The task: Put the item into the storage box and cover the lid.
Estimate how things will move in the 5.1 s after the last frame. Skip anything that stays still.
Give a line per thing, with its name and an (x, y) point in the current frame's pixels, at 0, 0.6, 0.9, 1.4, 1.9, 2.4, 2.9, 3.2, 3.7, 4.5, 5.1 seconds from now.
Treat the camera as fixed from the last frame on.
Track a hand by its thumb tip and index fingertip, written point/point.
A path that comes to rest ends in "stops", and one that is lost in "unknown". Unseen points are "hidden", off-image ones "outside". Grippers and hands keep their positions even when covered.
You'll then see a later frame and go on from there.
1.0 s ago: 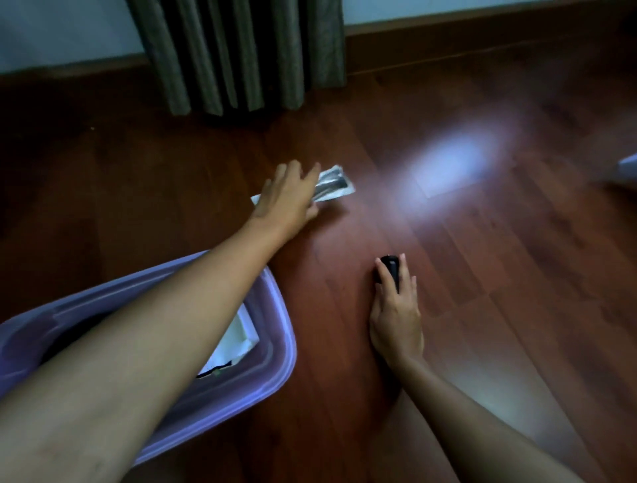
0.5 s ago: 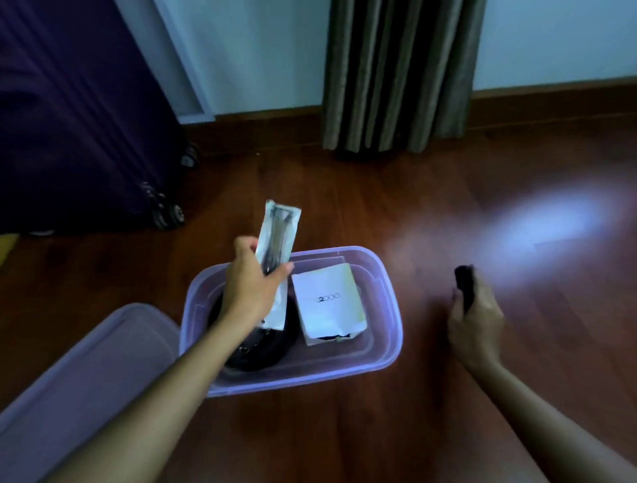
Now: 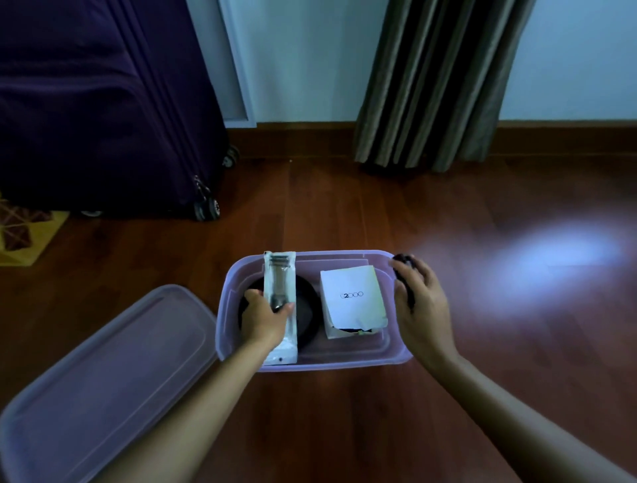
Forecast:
small black device: (404, 278) (388, 284) (383, 293) (379, 287) hidden hidden hidden hidden hidden hidden hidden
translucent purple lid: (110, 383) (110, 383) (110, 383) (110, 383) (110, 383) (109, 388) (185, 260) (316, 287) (320, 305) (316, 305) (315, 249)
left hand: (292, 304)/(267, 298) (349, 334)/(352, 298) (336, 323)/(346, 296) (335, 324)/(343, 297) (141, 283)/(89, 256) (72, 417)/(2, 444) (107, 267)/(85, 254) (234, 278)/(229, 253) (238, 297)/(228, 273) (242, 296)/(228, 271) (281, 269)/(272, 255)
right hand: (403, 287)/(394, 264) (392, 310)/(379, 269) (387, 295)/(384, 274) (393, 301)/(383, 305) (235, 264)/(227, 226) (163, 336)/(174, 298) (244, 231)/(268, 222) (373, 287)/(399, 265) (372, 308)/(402, 271) (366, 311)/(394, 274) (347, 268)/(362, 246)

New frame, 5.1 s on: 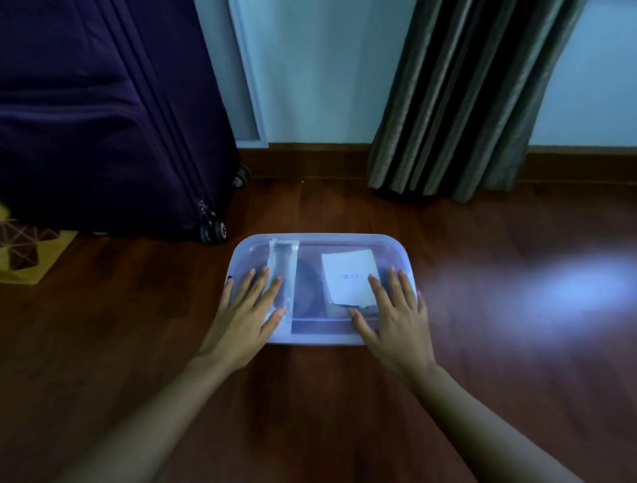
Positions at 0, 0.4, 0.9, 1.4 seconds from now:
razor in white wrapper: (281, 286) (280, 238) (275, 199) (285, 178)
translucent purple lid: (320, 288) (314, 234) (305, 189) (312, 170)
translucent purple storage box: (320, 296) (313, 245) (305, 203) (313, 183)
left hand: (282, 307)/(275, 287) (286, 278)/(283, 234) (272, 228)/(264, 198) (282, 206)/(272, 179)
right hand: (355, 309)/(373, 282) (345, 268)/(391, 215) (337, 228)/(375, 182) (338, 204)/(379, 167)

